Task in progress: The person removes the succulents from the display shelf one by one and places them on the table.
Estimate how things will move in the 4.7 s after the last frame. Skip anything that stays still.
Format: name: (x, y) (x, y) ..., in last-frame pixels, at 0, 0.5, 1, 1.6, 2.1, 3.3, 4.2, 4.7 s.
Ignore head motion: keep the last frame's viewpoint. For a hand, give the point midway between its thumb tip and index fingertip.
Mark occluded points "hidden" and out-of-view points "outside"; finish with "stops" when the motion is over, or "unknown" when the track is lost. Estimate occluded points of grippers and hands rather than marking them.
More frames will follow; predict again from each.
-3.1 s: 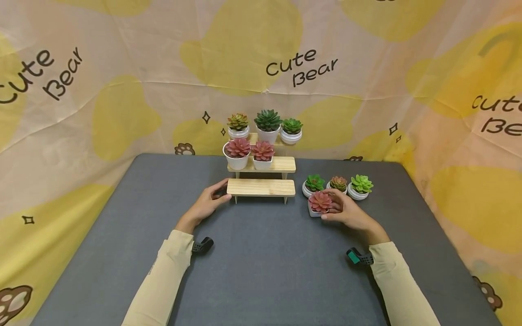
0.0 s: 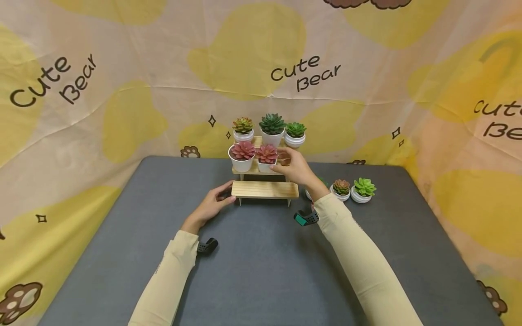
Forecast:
pink succulent in heart-shaped white pot: (267, 158) (270, 158) (284, 162) (312, 182) (324, 190) (351, 197) (350, 206) (349, 206)
right hand: (270, 157) (270, 158) (285, 163) (314, 183) (327, 190) (355, 199) (353, 208) (352, 209)

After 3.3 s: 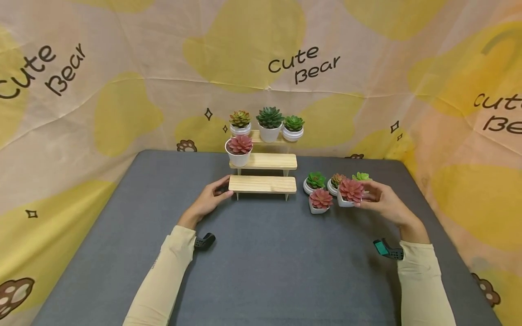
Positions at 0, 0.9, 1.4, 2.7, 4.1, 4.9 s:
right hand: (353, 195) (351, 203) (350, 204) (355, 200) (333, 189) (311, 190)

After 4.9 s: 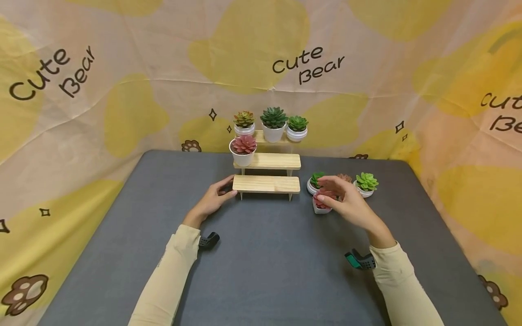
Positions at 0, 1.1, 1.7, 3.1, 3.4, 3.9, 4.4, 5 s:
pink succulent in large round white pot: (243, 149) (243, 149) (243, 150) (248, 153) (257, 157) (275, 165) (290, 174) (324, 180)
right hand: (315, 189) (261, 163) (250, 149) (247, 149) (254, 154) (273, 163) (289, 172) (323, 179)

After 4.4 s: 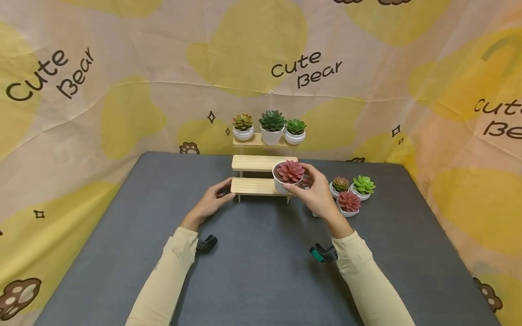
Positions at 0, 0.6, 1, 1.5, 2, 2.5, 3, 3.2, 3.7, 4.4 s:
pink succulent in large round white pot: (289, 177) (322, 183) (348, 183) (375, 187) (388, 199) (379, 205) (379, 207) (379, 208) (383, 205) (383, 205)
right hand: (287, 174) (321, 182) (346, 182) (377, 186) (388, 197) (378, 203) (376, 206) (377, 206) (387, 192) (355, 162)

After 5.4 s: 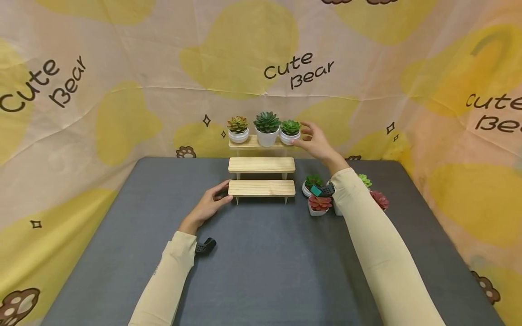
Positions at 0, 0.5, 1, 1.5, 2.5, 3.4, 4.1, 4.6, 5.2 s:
green succulent in ribbed white pot: (290, 132) (290, 133) (293, 133) (298, 134) (309, 158) (321, 183) (327, 202) (325, 218) (325, 229)
right hand: (293, 130) (286, 130) (289, 130) (294, 132) (306, 154) (319, 182) (326, 202) (323, 217) (322, 230)

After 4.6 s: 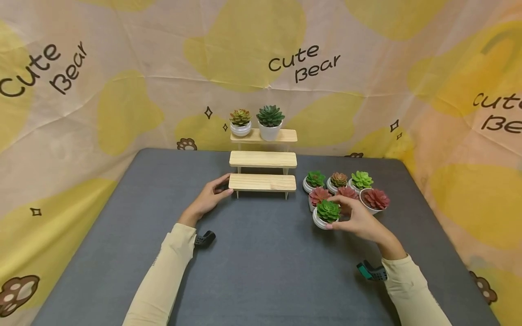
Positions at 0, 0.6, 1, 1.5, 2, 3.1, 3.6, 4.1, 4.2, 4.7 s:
green succulent in ribbed white pot: (326, 215) (325, 226) stops
right hand: (324, 214) (323, 226) (322, 228) (319, 225) (321, 226) (327, 224) (334, 219) (337, 209) (337, 207) (337, 203)

